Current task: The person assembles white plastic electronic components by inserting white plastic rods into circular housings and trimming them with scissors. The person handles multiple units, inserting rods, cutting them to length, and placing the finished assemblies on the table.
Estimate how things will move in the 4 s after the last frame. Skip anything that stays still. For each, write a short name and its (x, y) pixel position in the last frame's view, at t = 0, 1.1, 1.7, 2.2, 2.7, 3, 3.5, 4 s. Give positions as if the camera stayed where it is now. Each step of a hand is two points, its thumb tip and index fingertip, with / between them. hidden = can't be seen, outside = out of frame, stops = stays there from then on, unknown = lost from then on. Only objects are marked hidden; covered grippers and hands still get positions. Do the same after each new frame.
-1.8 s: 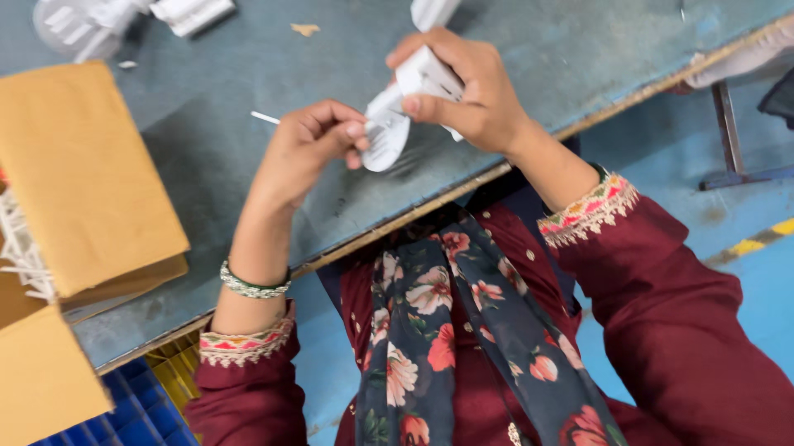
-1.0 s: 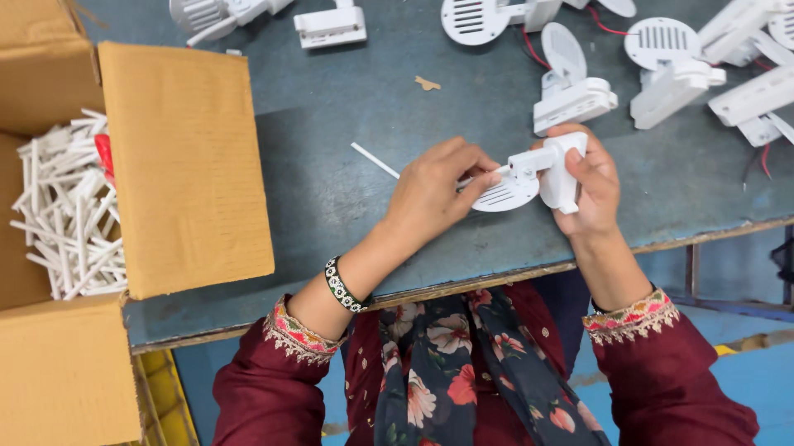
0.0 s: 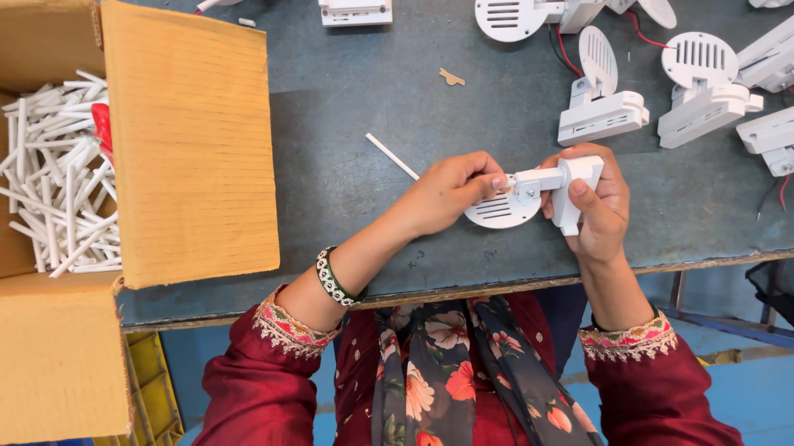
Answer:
white light fixture with slotted disc: (543, 190) (547, 189) (552, 192) (552, 198) (552, 196) (551, 193) (555, 202) (556, 200)
left hand: (501, 179)/(500, 187) (501, 188)/(503, 177) (511, 193)/(512, 180) (472, 173)/(475, 163) (505, 194)/(512, 187) (510, 198)/(516, 175) (492, 172)/(488, 152) (509, 199)/(508, 192)

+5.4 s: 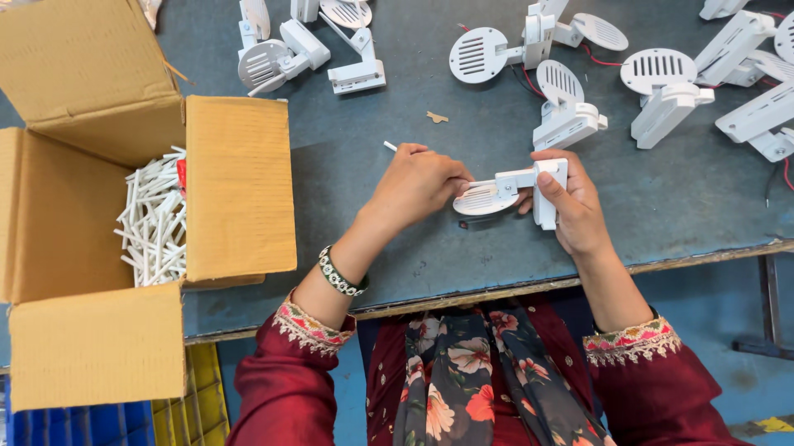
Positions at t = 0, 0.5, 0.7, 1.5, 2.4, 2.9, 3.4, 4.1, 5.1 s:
white light fixture with slotted disc: (515, 187) (517, 185) (517, 186) (371, 61) (363, 64) stops
thin white plastic rod: (479, 183) (471, 182) (470, 183) hidden hidden hidden hidden (310, 71) (310, 71)
white light fixture with slotted disc: (664, 97) (664, 97) (664, 97) (664, 97) (664, 97) (664, 97) (664, 97) (661, 118) (475, 232)
left hand: (468, 186)/(467, 185) (456, 146)/(447, 112) (474, 196)/(471, 152) (345, 68)/(342, 49) (458, 275)/(455, 274) (460, 278)/(458, 277) (466, 274)/(465, 272) (518, 332)/(524, 325) (390, 167)/(394, 156)
right hand: (545, 174)/(534, 157) (548, 173)/(536, 156) (546, 171)/(535, 156) (554, 174)/(540, 153) (521, 179)/(512, 167) (521, 177)/(511, 167) unknown

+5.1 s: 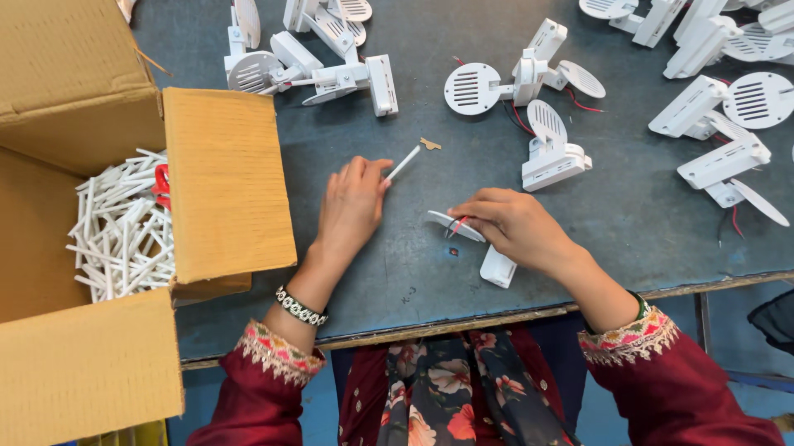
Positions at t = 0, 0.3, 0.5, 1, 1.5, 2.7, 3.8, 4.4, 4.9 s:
white light fixture with slotted disc: (484, 248) (475, 249) (459, 243) (448, 246) (465, 278) (457, 276) (478, 282) (481, 272) (503, 243)
thin white plastic rod: (399, 166) (427, 193) (436, 209) (422, 203) (411, 178) (402, 200) (425, 208) (471, 187) (454, 195)
left hand: (386, 187)/(390, 176) (423, 207)/(435, 206) (427, 224)/(436, 224) (438, 224)/(437, 212) (414, 197)/(436, 202) (413, 202)/(433, 203) (455, 219)/(451, 215) (488, 198)/(483, 197) (481, 208)/(475, 203)
right hand: (471, 227)/(453, 213) (456, 218)/(450, 214) (459, 210)/(446, 206) (447, 219)/(447, 211) (452, 232)/(452, 225) (451, 222)/(455, 223) (481, 293)/(488, 261) (481, 254)/(479, 250) (505, 240)/(517, 225)

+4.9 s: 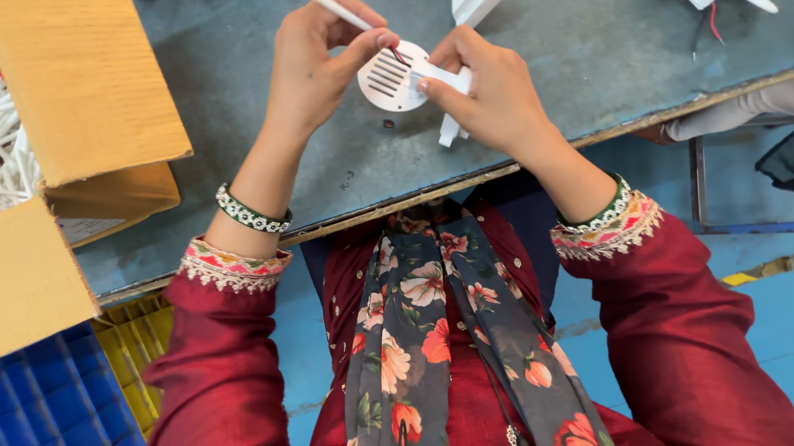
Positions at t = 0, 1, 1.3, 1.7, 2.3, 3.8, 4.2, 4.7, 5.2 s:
white light fixture with slotted disc: (419, 84) (425, 52) (416, 50) (400, 31) (402, 49) (388, 64) (395, 82) stops
thin white plastic rod: (347, 16) (331, 35) (326, 49) (317, 44) (315, 37) (359, 75) (372, 83) (391, 78) (361, 91)
left hand: (385, 35)/(379, 29) (385, 33)/(372, 29) (360, 39)/(356, 39) (358, 38)/(354, 40) (356, 58)/(351, 54) (369, 80)/(370, 71) (379, 83)/(378, 78) (389, 89)/(387, 73) (368, 99)/(367, 85)
right hand: (426, 86)/(442, 67) (424, 75)/(445, 45) (418, 77)/(438, 47) (412, 72)/(417, 52) (407, 83)/(409, 64) (405, 91)/(414, 68) (403, 100)/(414, 73) (408, 99)/(422, 80) (402, 103)/(412, 79)

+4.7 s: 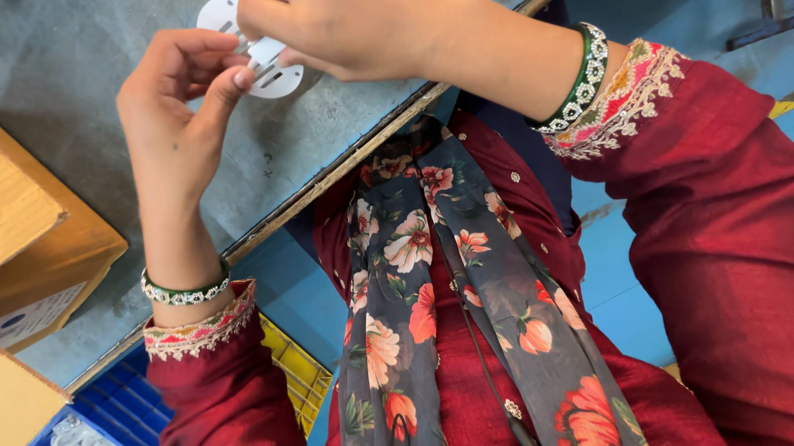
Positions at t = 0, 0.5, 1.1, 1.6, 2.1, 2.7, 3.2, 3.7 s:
white light fixture with slotted disc: (258, 52) (250, 56) (260, 70) (260, 69) (252, 64) (302, 69) outside outside
thin white plastic rod: (241, 51) (217, 84) (238, 83) (230, 94) (238, 80) (265, 89) outside hidden
left hand: (247, 66)/(232, 47) (240, 87)/(222, 75) (240, 95)/(242, 86) (240, 99)/(222, 81) (226, 101)/(226, 92) (155, 115)/(112, 75) (168, 224)/(146, 210) (413, 181)/(414, 161)
right hand: (281, 66)/(279, 33) (274, 76)/(262, 41) (284, 87)/(266, 50) (281, 90)/(263, 48) (275, 84)/(264, 48) (287, 83)/(264, 47) (235, 15)/outside outside

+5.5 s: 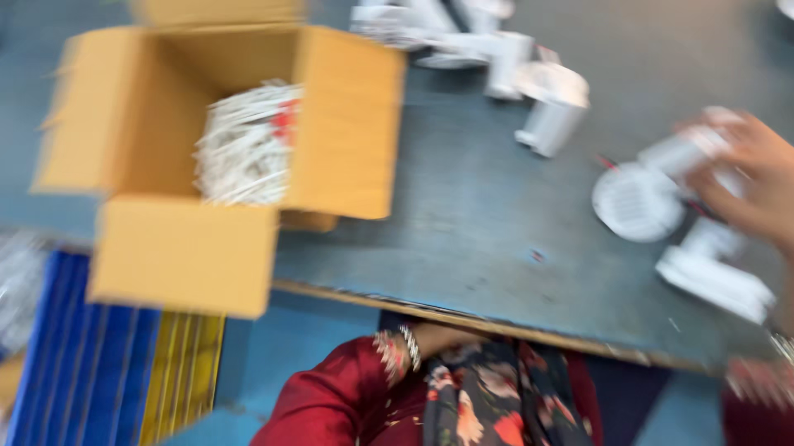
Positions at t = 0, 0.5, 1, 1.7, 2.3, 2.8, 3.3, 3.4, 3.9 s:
white light fixture with slotted disc: (658, 183) (614, 165) stops
bunch of white plastic rods: hidden hidden hidden (125, 98) (165, 108) (197, 116) (225, 123) (224, 114) (511, 218)
left hand: (506, 351)/(512, 340) (157, 224)/(185, 196) (233, 165)/(207, 98) (145, 95)/(144, 87) (257, 127)/(233, 123) unknown
right hand: (674, 169)/(674, 143) (681, 193)/(702, 169) (679, 204)/(692, 193) (704, 223)/(689, 216) (752, 262)/(756, 250) (494, 285)/(498, 270) (490, 284)/(492, 272) (490, 291)/(490, 278) (678, 246)/(733, 238)

